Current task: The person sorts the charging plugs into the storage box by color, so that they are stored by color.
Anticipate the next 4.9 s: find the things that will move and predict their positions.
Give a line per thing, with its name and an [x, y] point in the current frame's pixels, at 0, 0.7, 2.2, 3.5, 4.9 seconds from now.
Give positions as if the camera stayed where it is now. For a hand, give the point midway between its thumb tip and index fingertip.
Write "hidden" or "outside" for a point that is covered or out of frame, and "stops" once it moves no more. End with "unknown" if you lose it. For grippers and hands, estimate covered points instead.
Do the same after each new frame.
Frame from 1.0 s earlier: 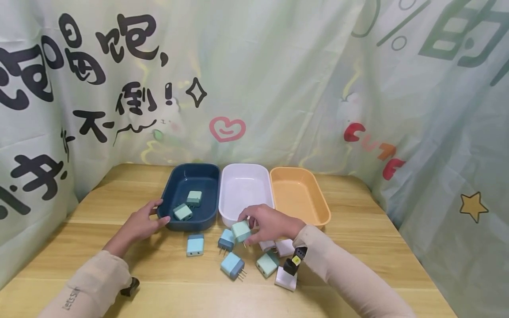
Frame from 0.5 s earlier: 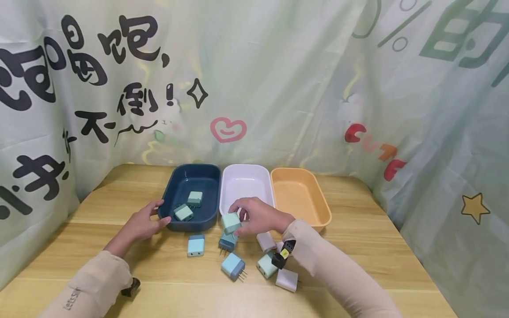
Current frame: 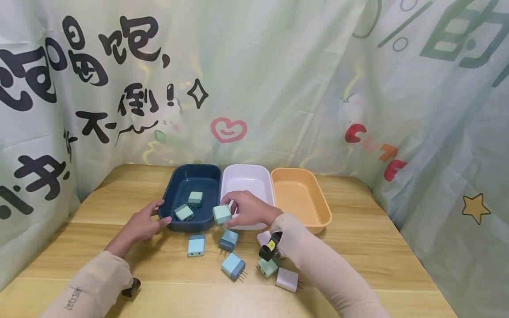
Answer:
green charging plug: [223, 214] [213, 205] [201, 204] [204, 213] [204, 213]
right hand: [226, 218] [215, 209] [204, 206] [216, 205] [264, 255]

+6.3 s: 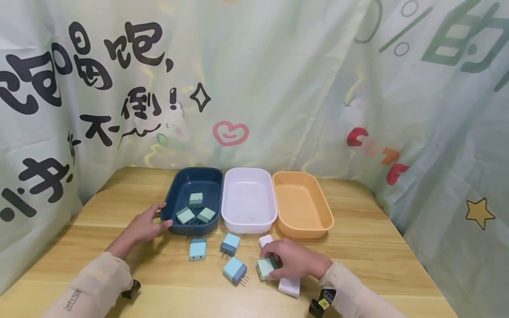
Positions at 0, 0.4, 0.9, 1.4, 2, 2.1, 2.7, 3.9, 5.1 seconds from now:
green charging plug: [266, 268] [265, 261] [255, 244] [242, 227] [226, 213] [223, 210] [214, 204] [207, 193] [206, 201]
right hand: [269, 271] [266, 264] [256, 247] [243, 229] [227, 214] [224, 211] [216, 206] [208, 195] [212, 191]

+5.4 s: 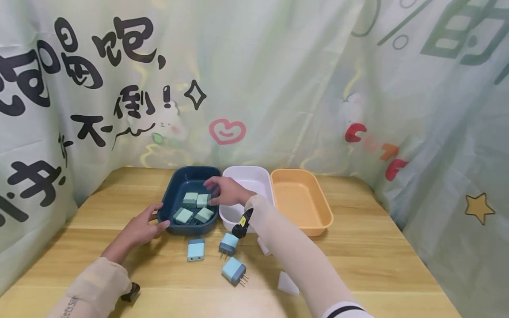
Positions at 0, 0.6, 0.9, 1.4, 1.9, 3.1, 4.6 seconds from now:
right hand: [209, 195] [210, 211] [209, 221] [206, 240] [200, 251] stops

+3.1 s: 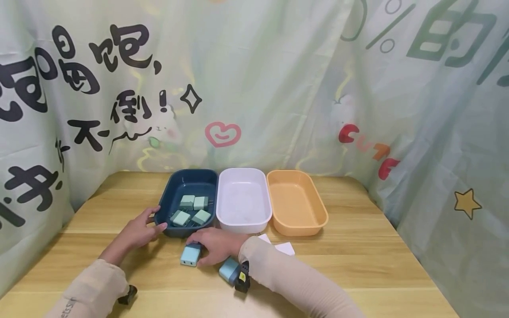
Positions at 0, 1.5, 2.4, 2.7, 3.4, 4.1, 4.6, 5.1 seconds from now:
blue charging plug: [191, 254] [192, 251] [200, 229] [204, 223] [216, 211] [225, 202] [231, 199] [234, 200]
right hand: [194, 256] [194, 253] [201, 232] [205, 225] [218, 213] [228, 203] [233, 201] [237, 201]

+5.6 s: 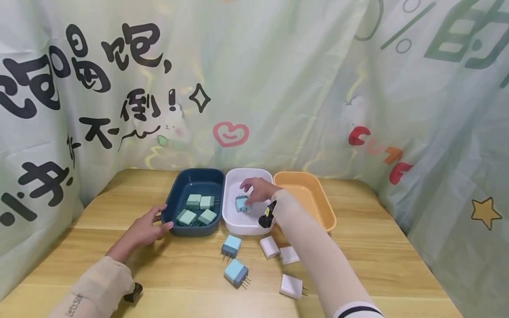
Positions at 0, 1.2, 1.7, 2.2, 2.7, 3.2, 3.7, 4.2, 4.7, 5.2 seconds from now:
blue charging plug: [235, 273] [235, 273] [235, 273] [235, 273] [235, 273] [236, 273] [238, 272] [237, 270] [237, 270] [238, 260]
right hand: [246, 197] [251, 214] [249, 233] [245, 256] [243, 269] [241, 275] [245, 275] [245, 273] [244, 274] [244, 263]

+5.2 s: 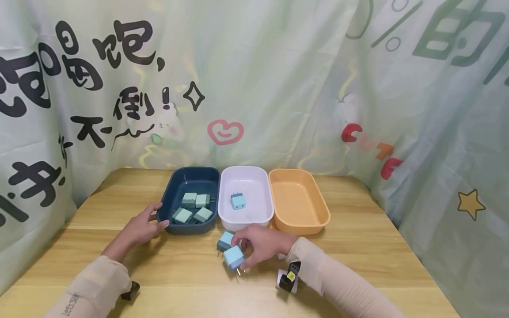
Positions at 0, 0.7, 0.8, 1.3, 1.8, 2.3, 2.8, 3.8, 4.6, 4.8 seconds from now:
blue charging plug: [234, 257] [233, 241] [234, 237] [232, 225] [228, 212] [231, 204] [232, 202] [236, 192] [240, 185] [240, 185]
right hand: [241, 260] [241, 244] [240, 242] [240, 227] [235, 217] [236, 207] [237, 203] [242, 193] [244, 185] [245, 186]

